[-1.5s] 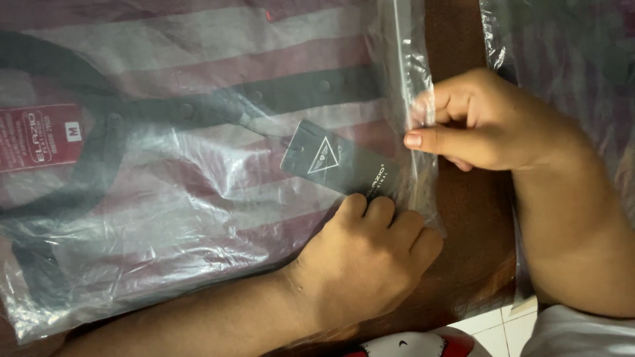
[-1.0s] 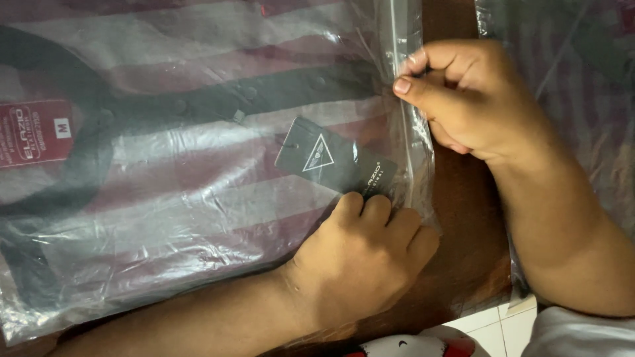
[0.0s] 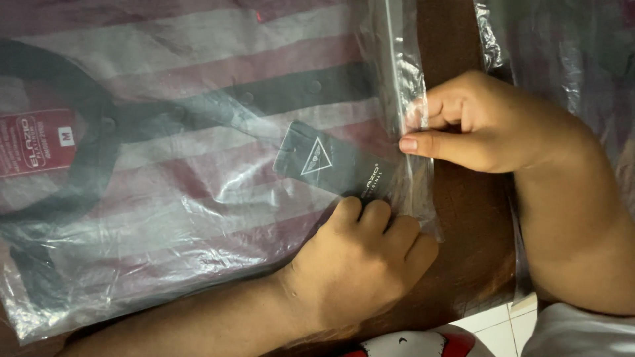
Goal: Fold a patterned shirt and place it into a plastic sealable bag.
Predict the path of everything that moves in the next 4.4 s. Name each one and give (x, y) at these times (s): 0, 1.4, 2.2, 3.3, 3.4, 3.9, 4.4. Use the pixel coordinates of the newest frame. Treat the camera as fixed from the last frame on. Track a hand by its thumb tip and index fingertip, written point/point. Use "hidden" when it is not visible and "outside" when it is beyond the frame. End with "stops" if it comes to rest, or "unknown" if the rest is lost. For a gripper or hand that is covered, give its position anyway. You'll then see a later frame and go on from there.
left hand: (409, 249)/(410, 241) (412, 232)/(426, 206) (407, 225)/(411, 191) (406, 228)/(411, 192) (406, 228)/(412, 192) (411, 227)/(426, 190) (414, 236)/(417, 202)
right hand: (413, 152)/(420, 160) (426, 132)/(422, 136) (411, 161)/(438, 167) (416, 153)/(434, 165) (412, 168)/(442, 179) (414, 151)/(442, 167) (437, 172)/(440, 179)

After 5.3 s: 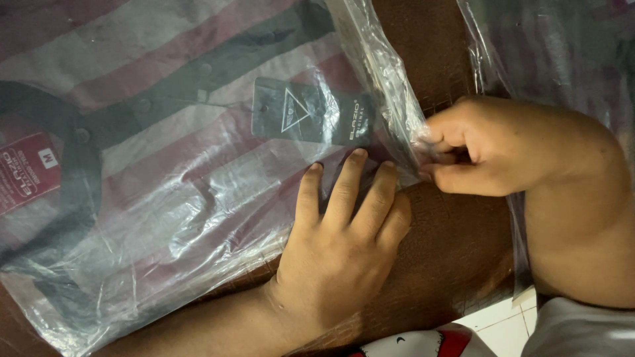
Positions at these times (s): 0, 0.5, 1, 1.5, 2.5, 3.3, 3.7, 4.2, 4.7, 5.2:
maroon and grey striped shirt in clear zip bag: (169, 129) (168, 122) (145, 93) (178, 103) (155, 49) (163, 55) (162, 55) (160, 55) (154, 58) (149, 57)
left hand: (394, 226)/(396, 187) (397, 225)/(400, 188) (395, 225)/(401, 197) outside outside outside outside outside outside outside
right hand: (441, 183)/(449, 185) (448, 181)/(451, 187) (416, 101)/(426, 109) outside outside outside outside outside outside outside

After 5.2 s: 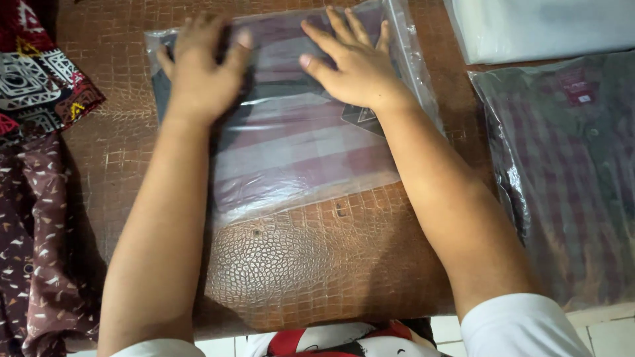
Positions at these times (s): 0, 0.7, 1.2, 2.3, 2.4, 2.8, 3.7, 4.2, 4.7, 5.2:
maroon and grey striped shirt in clear zip bag: (290, 105) (300, 106) (298, 115) (434, 202) (456, 194) (574, 175) (583, 153) (595, 160) (594, 171) (599, 167)
left hand: (249, 41)/(227, 17) (131, 6)/(132, 7) (170, 59)/(142, 52) (340, 89)/(340, 51) (371, 83)/(379, 54) (529, 73)/(538, 48) (486, 86)/(473, 77) (501, 67)/(464, 63) (488, 59)/(468, 68) (499, 75)/(476, 69)
right hand: (307, 56)/(309, 25) outside (398, 58)/(412, 52) (582, 304)/(610, 271) (611, 314)/outside outside outside outside outside outside

